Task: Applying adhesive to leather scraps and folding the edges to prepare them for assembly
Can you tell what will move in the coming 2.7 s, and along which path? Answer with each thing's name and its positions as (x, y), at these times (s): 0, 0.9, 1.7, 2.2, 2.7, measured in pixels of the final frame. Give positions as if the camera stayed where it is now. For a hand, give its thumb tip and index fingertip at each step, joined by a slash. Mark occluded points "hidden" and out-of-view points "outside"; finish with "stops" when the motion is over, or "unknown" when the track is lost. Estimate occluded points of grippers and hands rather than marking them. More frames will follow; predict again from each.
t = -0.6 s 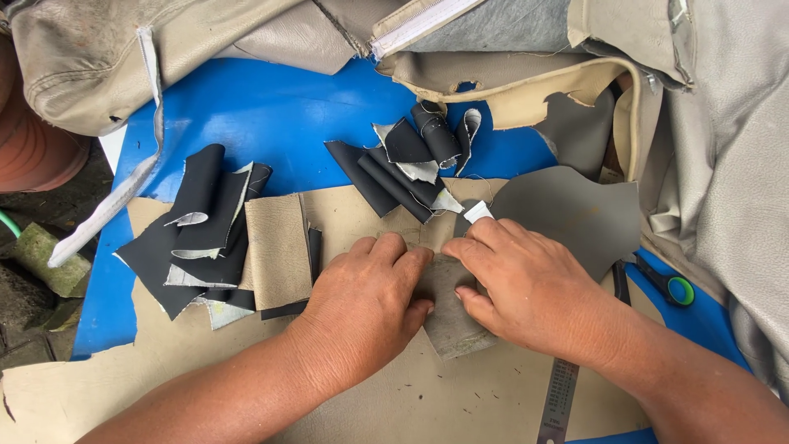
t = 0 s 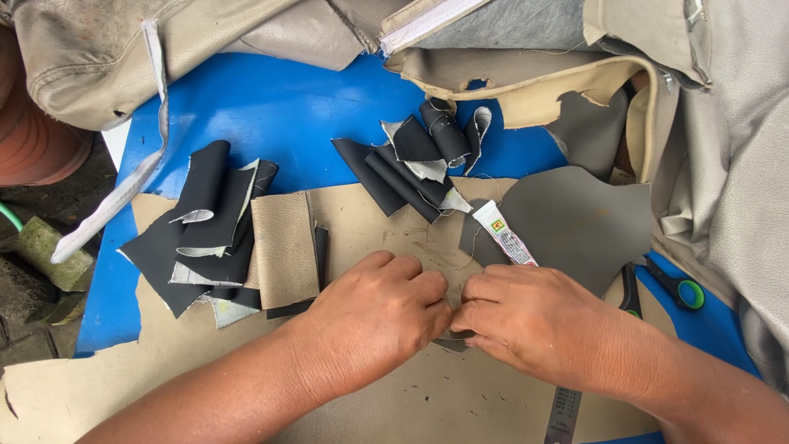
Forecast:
textured beige-gray leather scrap: (451, 326) (444, 317) (443, 311) (264, 209) (246, 216)
long curled black leather scrap: (407, 183) (407, 183) (407, 183) (407, 183) (431, 162)
left hand: (435, 301)/(419, 321) (431, 334)/(421, 295) (428, 307)/(430, 301) (243, 168)/(229, 144) (417, 268)/(424, 210)
right hand: (471, 329)/(459, 328) (461, 350)/(484, 314) (454, 318)/(468, 306) (444, 283)/(445, 233) (515, 250)/(483, 193)

